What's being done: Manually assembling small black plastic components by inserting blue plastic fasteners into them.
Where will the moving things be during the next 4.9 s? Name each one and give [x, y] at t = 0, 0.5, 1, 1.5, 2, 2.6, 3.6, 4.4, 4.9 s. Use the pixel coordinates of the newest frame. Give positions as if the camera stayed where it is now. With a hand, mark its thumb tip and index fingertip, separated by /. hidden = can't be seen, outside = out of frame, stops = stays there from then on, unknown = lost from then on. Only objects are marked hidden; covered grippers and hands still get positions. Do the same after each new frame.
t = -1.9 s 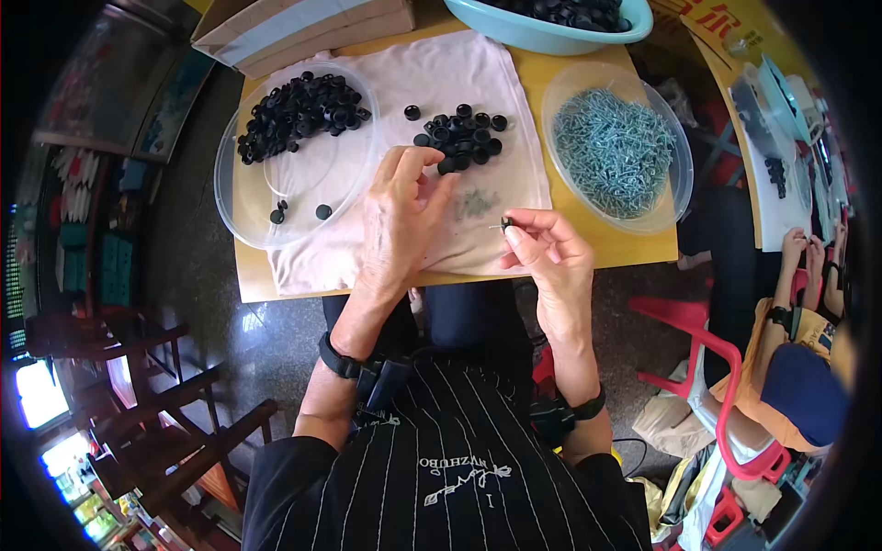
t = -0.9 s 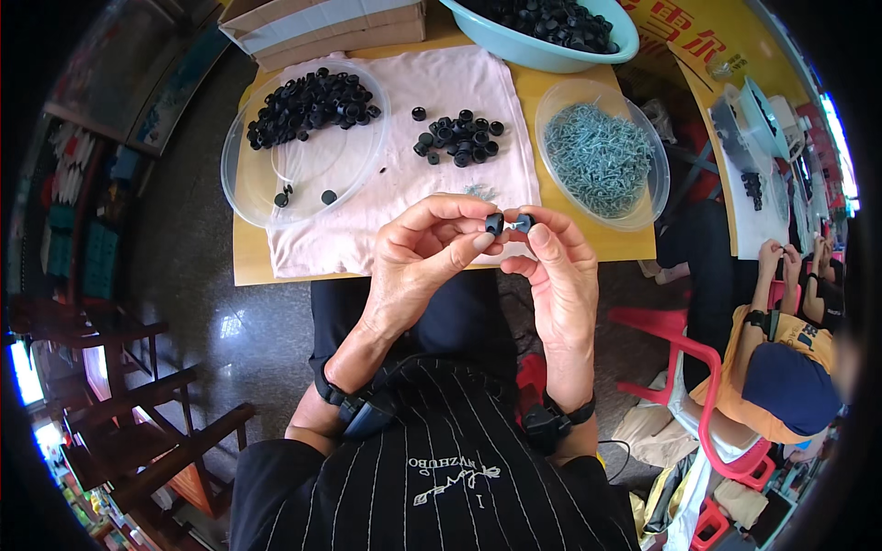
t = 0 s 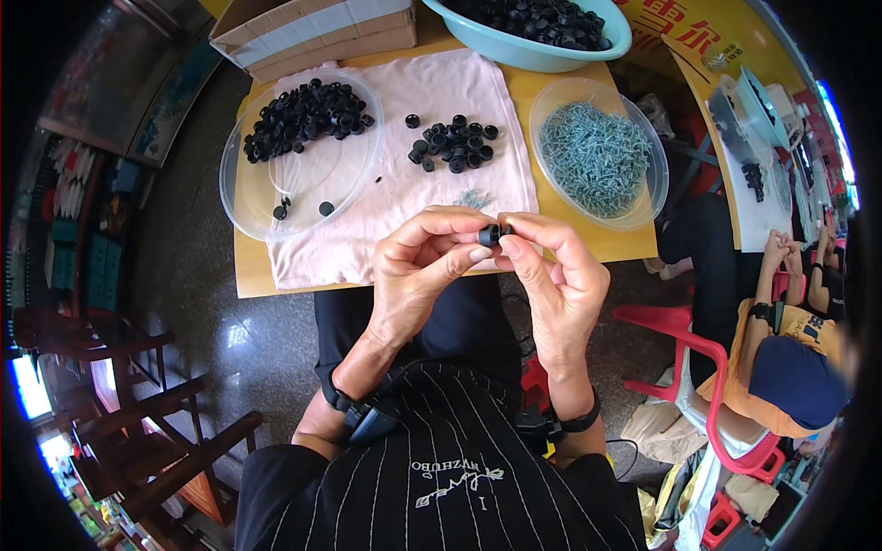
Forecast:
black plastic cap: [506, 231] [499, 230] [502, 233] [497, 234] [495, 237] [495, 171] hidden hidden hidden
black plastic socket cap: [489, 236] [486, 232] [489, 238] [486, 239] [488, 238] [492, 171] hidden hidden hidden
black plastic cap: hidden hidden hidden hidden hidden hidden [452, 206] [490, 223] [492, 218]
left hand: [478, 255]/[475, 221] [473, 249]/[475, 221] [476, 259]/[484, 231] [476, 257]/[478, 239] [478, 258]/[476, 240] [445, 204]/[444, 185] [450, 223]/[446, 200] [464, 197]/[456, 188] [448, 200]/[446, 193]
right hand: [509, 245]/[513, 221] [508, 245]/[511, 216] [511, 246]/[512, 222] [506, 255]/[509, 224] [495, 256]/[503, 223] [503, 182]/[504, 160] [477, 202]/[460, 196] [495, 236]/[499, 220] [497, 230]/[497, 216]

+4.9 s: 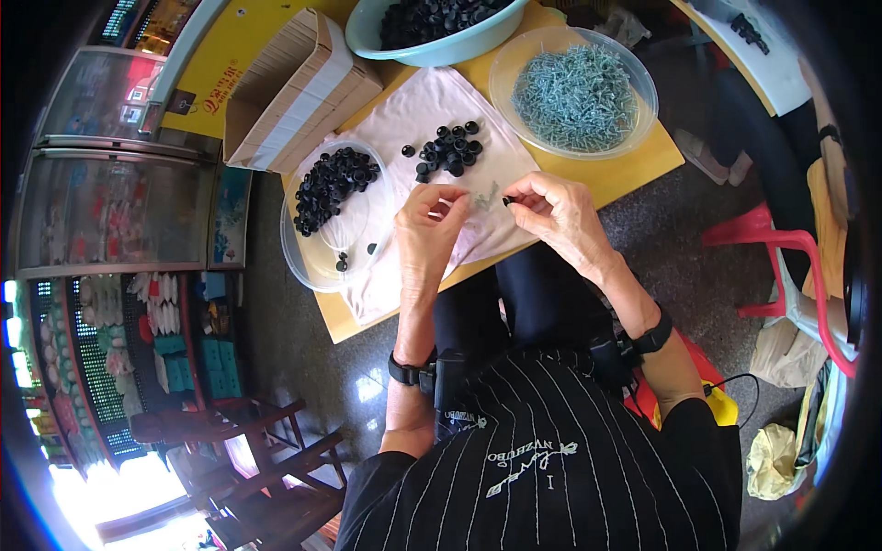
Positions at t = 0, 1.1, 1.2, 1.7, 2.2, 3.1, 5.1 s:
black plastic cap: [507, 200] [501, 198] [501, 201] [504, 198] [511, 192] [501, 212] [490, 208]
black plastic socket cap: [422, 178] [422, 178] [422, 178] [422, 178] [427, 180] [469, 204] [467, 217]
left hand: [466, 201]/[463, 196] [483, 215]/[478, 202] [482, 220]/[479, 207] [488, 214]/[484, 196] [431, 189]/[423, 170] [471, 222]/[454, 206] [460, 233]/[456, 207]
right hand: [516, 208]/[511, 196] [512, 197]/[500, 191] [510, 201]/[499, 195] [512, 200]/[503, 190] [519, 199]/[511, 184] [513, 225]/[496, 201] [498, 220]/[488, 197]

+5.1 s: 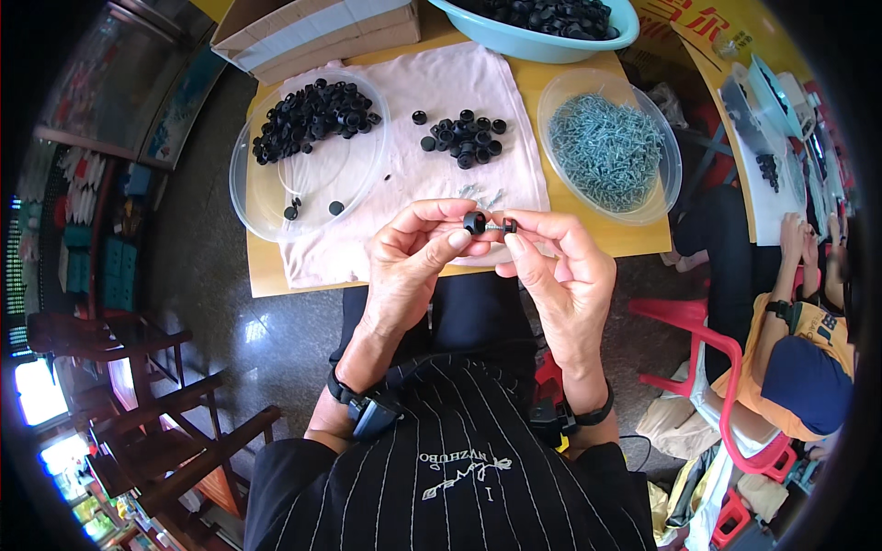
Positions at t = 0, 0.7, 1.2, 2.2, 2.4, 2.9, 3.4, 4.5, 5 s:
black plastic cap: [510, 226] [496, 224] [493, 225] [511, 218] [510, 212] [510, 226] [519, 185] hidden hidden
black plastic socket cap: [474, 222] [479, 225] [480, 228] [500, 221] [500, 217] [505, 228] [516, 183] hidden hidden
left hand: [459, 235]/[463, 205] [464, 240]/[465, 205] [466, 244]/[472, 214] [486, 242]/[488, 214] [490, 238]/[488, 210] [496, 248]/[493, 225] [462, 226]/[458, 202] [450, 207]/[447, 188] [453, 215]/[451, 192]
right hand: [514, 243]/[511, 214] [501, 239]/[507, 212] [506, 246]/[505, 212] [515, 237]/[518, 207] [509, 240]/[519, 202] [514, 238]/[518, 210] [515, 199]/[527, 177] [458, 176]/[443, 160] [466, 159]/[461, 147]

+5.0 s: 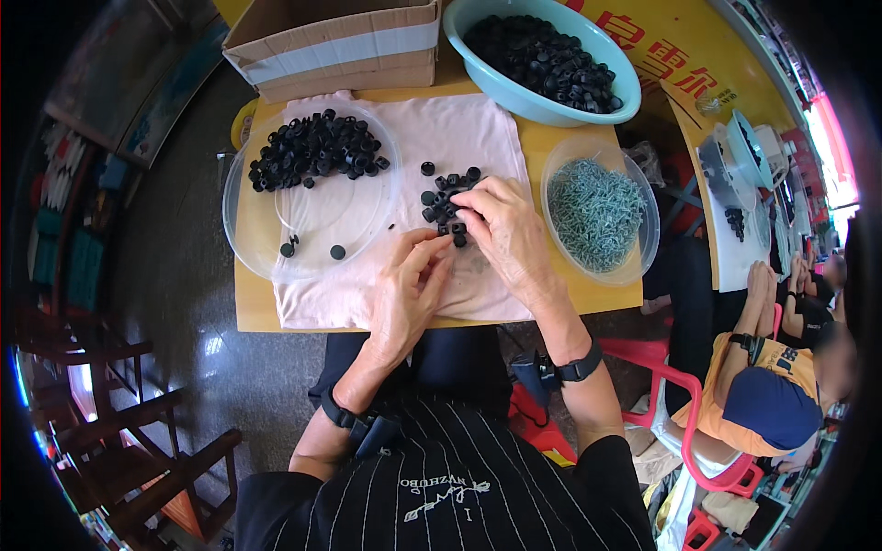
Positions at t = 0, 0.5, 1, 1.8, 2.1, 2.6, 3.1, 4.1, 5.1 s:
black plastic cap: hidden hidden [475, 173] [501, 268] [497, 270] [493, 283] [491, 284] [513, 275] [502, 271]
black plastic socket cap: [442, 229] [442, 229] [442, 229] [442, 229] [442, 229] [442, 229] [442, 229] [470, 257] [481, 278]
small bluish pin fastener: hidden hidden hidden hidden [455, 270] [483, 280] [483, 282] [502, 277] [492, 271]
left hand: [448, 264]/[448, 241] [442, 255]/[440, 226] [433, 252]/[432, 230] [441, 266]/[442, 253] [448, 272]/[444, 262] [474, 288]/[466, 280] [472, 296]/[475, 287] [460, 269]/[457, 246] [467, 282]/[471, 267]
right hand: [467, 210]/[463, 199] [469, 178]/[472, 168] [484, 180]/[489, 173] [510, 275]/[512, 263] [500, 286]/[504, 272] [501, 293]/[497, 275] [501, 291]/[492, 272] [518, 286]/[513, 265] [512, 282]/[506, 261]

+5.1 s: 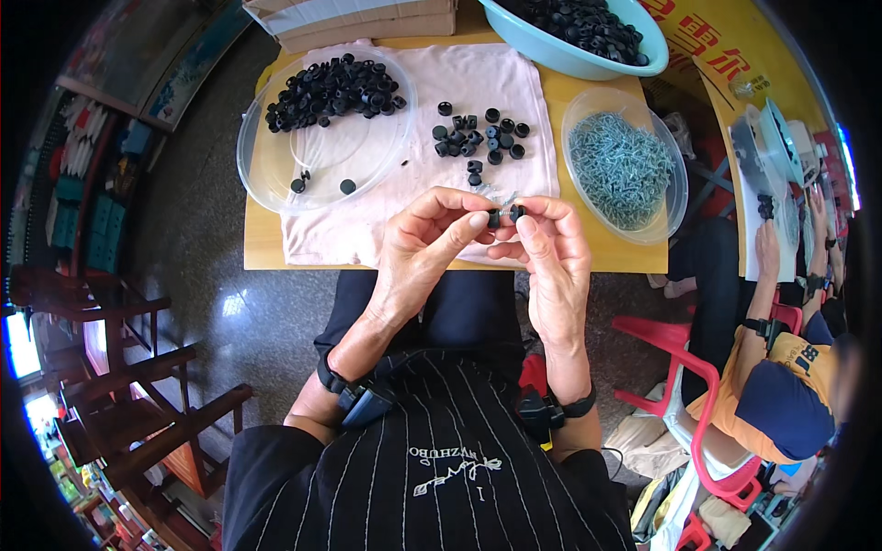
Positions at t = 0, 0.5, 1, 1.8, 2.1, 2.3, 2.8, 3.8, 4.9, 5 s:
black plastic cap: [517, 212] [517, 215] [518, 223] [512, 221] [510, 217] [513, 216] [510, 220] [502, 223] stops
left hand: [479, 222]/[485, 208] [484, 231]/[484, 208] [484, 231]/[486, 207] [484, 239]/[487, 209] [480, 233]/[480, 207] [479, 230]/[480, 204] [478, 234]/[479, 208] [472, 235]/[477, 209] [480, 239]/[481, 216] [481, 239]/[482, 217]
right hand: [526, 223]/[521, 202] [535, 221]/[520, 204] [522, 233]/[523, 216] [516, 233]/[514, 218] [517, 230]/[516, 211] [522, 228]/[519, 210] [512, 232]/[511, 218] [516, 241]/[514, 214] [501, 242]/[509, 212] [501, 242]/[510, 212]

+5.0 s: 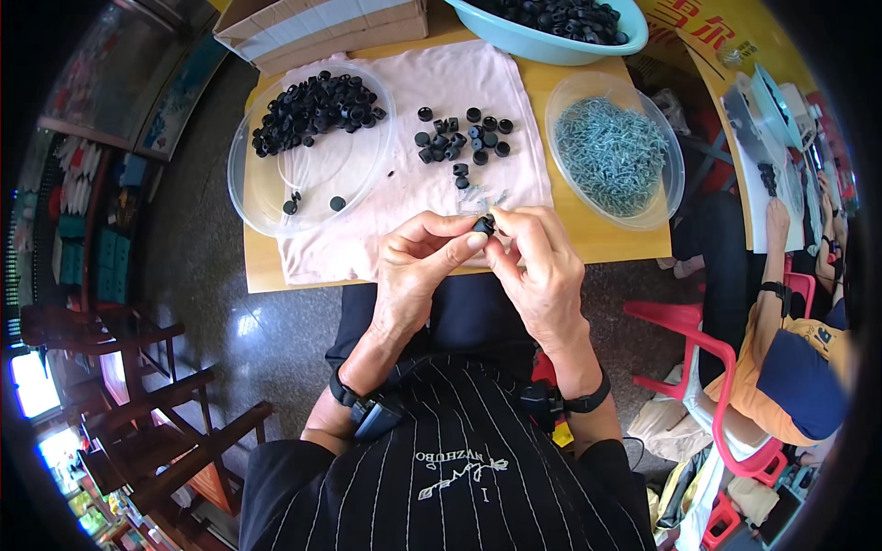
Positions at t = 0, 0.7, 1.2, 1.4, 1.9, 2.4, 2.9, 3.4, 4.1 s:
black plastic cap: [489, 222] [498, 223] [493, 223] [496, 216] [583, 23] hidden hidden hidden hidden
black plastic socket cap: [482, 227] [492, 227] [490, 226] [492, 218] [582, 23] hidden hidden hidden hidden
black plastic cap: [462, 182] [462, 182] [462, 182] [462, 182] [471, 185] [462, 186] [491, 232] [507, 232] [513, 204]
left hand: [473, 244]/[472, 221] [485, 246]/[480, 228] [481, 241]/[475, 227] [474, 233]/[475, 212] [461, 198]/[466, 185] [458, 201]/[460, 182] [460, 231]/[468, 226] [452, 224]/[454, 206] [462, 216]/[464, 190]
right hand: [494, 244]/[499, 213] [503, 244]/[507, 213] [501, 241]/[503, 216] [501, 225]/[508, 202] [574, 21]/[593, 14] [511, 187]/[511, 170] [497, 245]/[500, 227] [516, 243]/[518, 234] [523, 216]/[516, 197]

